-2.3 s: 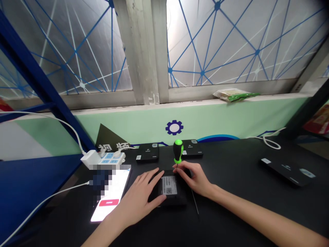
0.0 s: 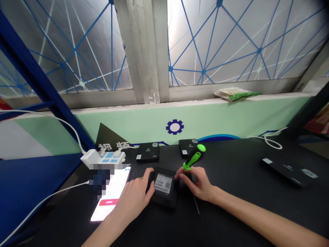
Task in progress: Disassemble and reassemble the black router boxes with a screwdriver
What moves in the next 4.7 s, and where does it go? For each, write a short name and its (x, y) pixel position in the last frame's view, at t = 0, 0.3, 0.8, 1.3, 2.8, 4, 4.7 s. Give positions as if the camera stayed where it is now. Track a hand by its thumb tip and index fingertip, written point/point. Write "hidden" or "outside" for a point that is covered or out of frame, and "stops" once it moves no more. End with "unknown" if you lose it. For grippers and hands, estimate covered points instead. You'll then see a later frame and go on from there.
lime green and black screwdriver: (190, 163) (189, 159) (184, 158) (179, 158) stops
black router box: (164, 187) (166, 186) (167, 186) (166, 186) (169, 188) stops
left hand: (152, 181)/(153, 172) (156, 183)/(156, 169) (159, 183)/(154, 168) (153, 181)/(154, 168) (156, 182)/(155, 170) (159, 184)/(157, 170) (160, 186)/(158, 170)
right hand: (182, 176)/(178, 178) (181, 172)/(178, 172) (178, 172)/(175, 173) (177, 174)/(172, 173) (177, 173)/(173, 173) (178, 172)/(177, 173) (179, 173)/(175, 172)

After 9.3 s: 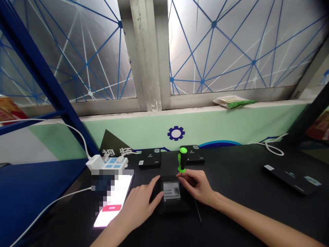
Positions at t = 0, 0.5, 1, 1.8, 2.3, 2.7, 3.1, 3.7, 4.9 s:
lime green and black screwdriver: (182, 165) (181, 166) (182, 163) (184, 157) (197, 171) (201, 181) (200, 185) (194, 172) (194, 172)
left hand: (161, 191)/(159, 176) (161, 192)/(159, 176) (161, 192)/(159, 176) (161, 191)/(158, 175) (162, 193)/(159, 177) (162, 193)/(159, 176) (158, 189)/(159, 176) (154, 190)/(156, 179) (153, 189)/(155, 181)
right hand: (180, 179)/(178, 179) (179, 179)/(182, 182) (179, 177)/(181, 180) (187, 165)/(187, 170) (203, 178)/(208, 187) (208, 186)/(214, 196) (206, 193)/(214, 205) (192, 193)/(191, 188) (179, 193)/(176, 173)

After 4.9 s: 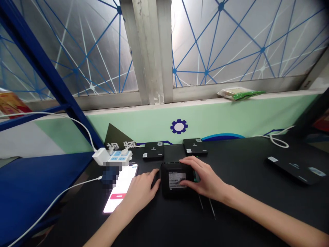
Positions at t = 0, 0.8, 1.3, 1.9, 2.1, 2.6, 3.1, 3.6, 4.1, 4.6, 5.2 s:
black router box: (177, 180) (172, 186) (172, 185) (167, 182) (167, 182) (165, 183) (173, 180) (175, 171) (175, 163) (173, 156) (172, 150)
left hand: (157, 179)/(159, 171) (159, 171)/(163, 171) (162, 177)/(165, 170) (160, 175)/(159, 165) (162, 178)/(158, 167) (161, 176)/(147, 184) (159, 176)/(153, 188) (160, 178)/(160, 184) (160, 182)/(160, 184) (161, 184)/(160, 184) (162, 184)/(161, 184)
right hand: (183, 182)/(179, 163) (185, 205)/(174, 191) (182, 206)/(173, 194) (186, 185)/(177, 181) (185, 189)/(176, 181) (184, 182)/(181, 181) (180, 198)/(176, 185) (180, 183)/(174, 174) (180, 173)/(174, 166) (182, 165)/(174, 159) (177, 158)/(171, 151)

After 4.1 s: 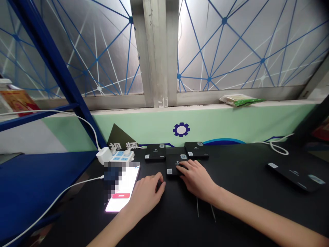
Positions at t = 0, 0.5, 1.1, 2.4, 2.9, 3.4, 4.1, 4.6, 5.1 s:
black router box: (177, 165) (176, 158) (175, 151) stops
black router box: (196, 150) (196, 150) (196, 150) (195, 151) (190, 157) (174, 182) (176, 186) stops
left hand: (162, 182)/(162, 185) (164, 184)/(162, 185) (164, 185)/(163, 184) (164, 184)/(163, 185) (158, 180)/(157, 179) (155, 176)/(154, 181) (161, 176)/(158, 183) (152, 162)/(142, 183) (155, 174)/(143, 185)
right hand: (182, 174)/(177, 168) (184, 167)/(176, 161) (179, 160)/(173, 153) (189, 155)/(193, 145) (188, 167)/(189, 149) (171, 202)/(172, 175) (179, 190)/(177, 172) (181, 199)/(176, 167) (182, 202)/(179, 170)

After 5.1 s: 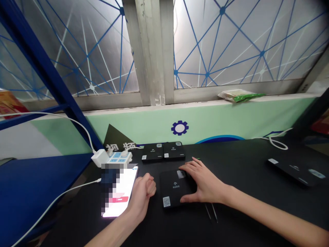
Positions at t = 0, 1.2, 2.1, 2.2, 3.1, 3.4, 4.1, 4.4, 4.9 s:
lime green and black screwdriver: (214, 211) (214, 211) (214, 211) (214, 211) (214, 211) (214, 211) (204, 177) (203, 176) (203, 164)
left hand: (154, 177)/(142, 189) (151, 172)/(150, 167) (158, 176)/(161, 170) (157, 175)/(160, 169) (166, 184)/(169, 172) (165, 184)/(169, 172) (177, 207)/(170, 171) (177, 209)/(170, 170) (178, 211)/(172, 169)
right hand: (183, 205)/(178, 171) (183, 206)/(180, 169) (184, 198)/(183, 163) (185, 194)/(184, 166) (187, 213)/(179, 201) (187, 215)/(178, 203) (201, 172)/(212, 179) (201, 171)/(213, 179) (201, 158)/(210, 169)

